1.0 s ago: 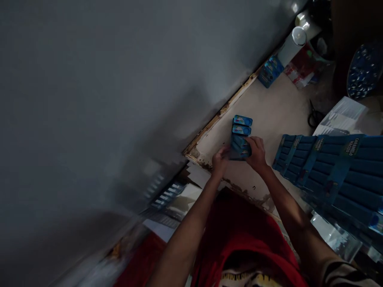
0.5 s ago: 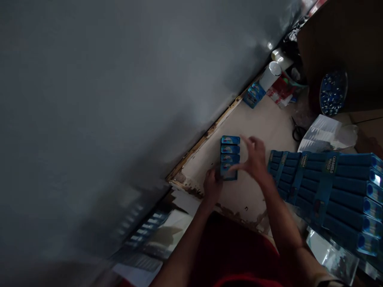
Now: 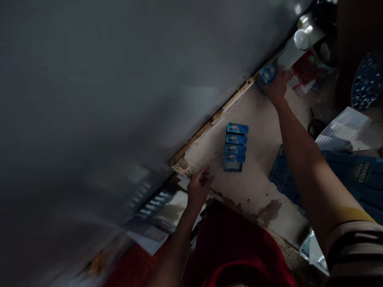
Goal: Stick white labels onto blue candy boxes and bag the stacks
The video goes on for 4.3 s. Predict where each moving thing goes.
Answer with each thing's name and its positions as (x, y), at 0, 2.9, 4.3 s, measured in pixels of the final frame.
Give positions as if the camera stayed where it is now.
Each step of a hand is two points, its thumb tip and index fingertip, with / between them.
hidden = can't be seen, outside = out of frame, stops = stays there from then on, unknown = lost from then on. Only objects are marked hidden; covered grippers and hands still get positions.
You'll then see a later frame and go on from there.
small blue display tray of candy boxes: (235, 147) (237, 169) (241, 171)
small bunch of blue candy boxes: (267, 76) (246, 182) (239, 184)
left hand: (212, 176)/(209, 168) (233, 167)/(222, 159) (236, 165)/(236, 151)
right hand: (263, 77)/(276, 67) (245, 168)/(245, 158) (254, 164)/(248, 154)

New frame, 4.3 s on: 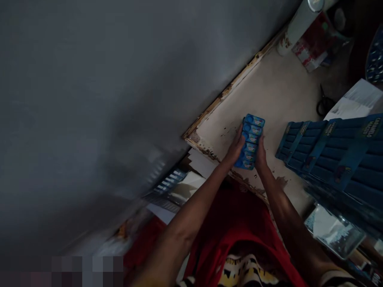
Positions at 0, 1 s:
small blue display tray of candy boxes: (250, 142) (257, 154)
small bunch of blue candy boxes: (248, 155) (255, 169)
left hand: (245, 135)/(245, 125) (254, 204)/(254, 192)
right hand: (262, 136)/(256, 130) (299, 234)/(300, 226)

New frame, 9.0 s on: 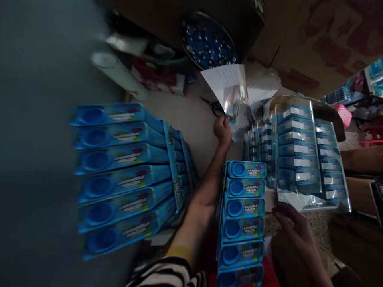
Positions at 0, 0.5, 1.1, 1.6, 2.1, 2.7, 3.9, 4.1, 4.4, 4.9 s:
white label sheet with holographic backing: (227, 89) hidden hidden hidden hidden outside hidden hidden hidden hidden
white label strip: hidden hidden hidden hidden hidden outside (242, 166) (246, 169) (246, 213) (246, 213)
white label strip: hidden hidden hidden hidden hidden hidden hidden (261, 192) (264, 233) (244, 194)

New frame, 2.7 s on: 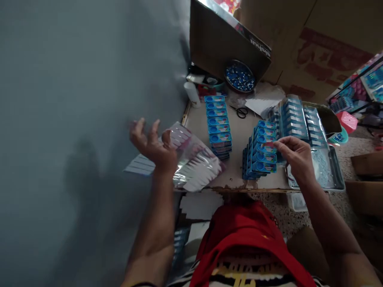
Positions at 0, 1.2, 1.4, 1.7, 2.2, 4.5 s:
white label sheet with holographic backing: (180, 159) hidden hidden hidden hidden (212, 197)
white label strip: (270, 144) (260, 124) (262, 125) (264, 122) (264, 122) hidden
white label strip: hidden hidden (270, 139) (271, 132) (262, 130) hidden
left hand: (176, 127)/(171, 127) (254, 121)/(251, 126) (254, 127)/(247, 127) (267, 131)/(262, 132) (258, 125)/(253, 131) (203, 208)/(213, 200)
right hand: (272, 143)/(275, 148) (264, 123)/(269, 126) (267, 122)/(274, 123) (269, 105)/(275, 115) (266, 127)/(273, 124) (219, 208)/(221, 207)

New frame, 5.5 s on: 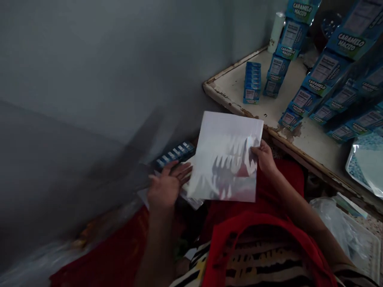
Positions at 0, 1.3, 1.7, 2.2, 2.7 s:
white label sheet with holographic backing: (227, 157) (246, 162) (256, 160) (282, 160) (380, 188)
right hand: (250, 149)/(252, 144) (273, 137)/(271, 142) (270, 140)/(270, 143) (306, 149)/(303, 155) outside

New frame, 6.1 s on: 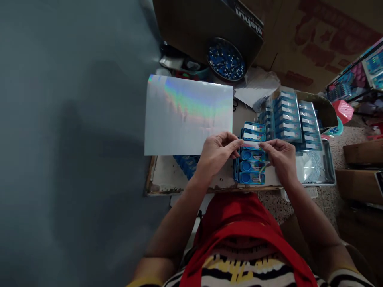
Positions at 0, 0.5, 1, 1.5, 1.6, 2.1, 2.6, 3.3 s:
white label strip: (263, 169) (257, 163) (256, 163) (270, 161) (271, 162) (247, 157) stops
left hand: (247, 140)/(240, 145) (237, 141)/(235, 145) (240, 144)/(240, 146) (240, 151)/(243, 149) (244, 151)/(243, 146) (247, 156)/(238, 161) (241, 153)/(236, 160) (238, 163)/(234, 165)
right hand: (259, 143)/(261, 149) (254, 142)/(256, 148) (253, 144)/(261, 145) (262, 130)/(270, 139) (263, 129)/(270, 140) (254, 151)/(266, 148) (254, 153)/(261, 149) (264, 152)/(270, 146)

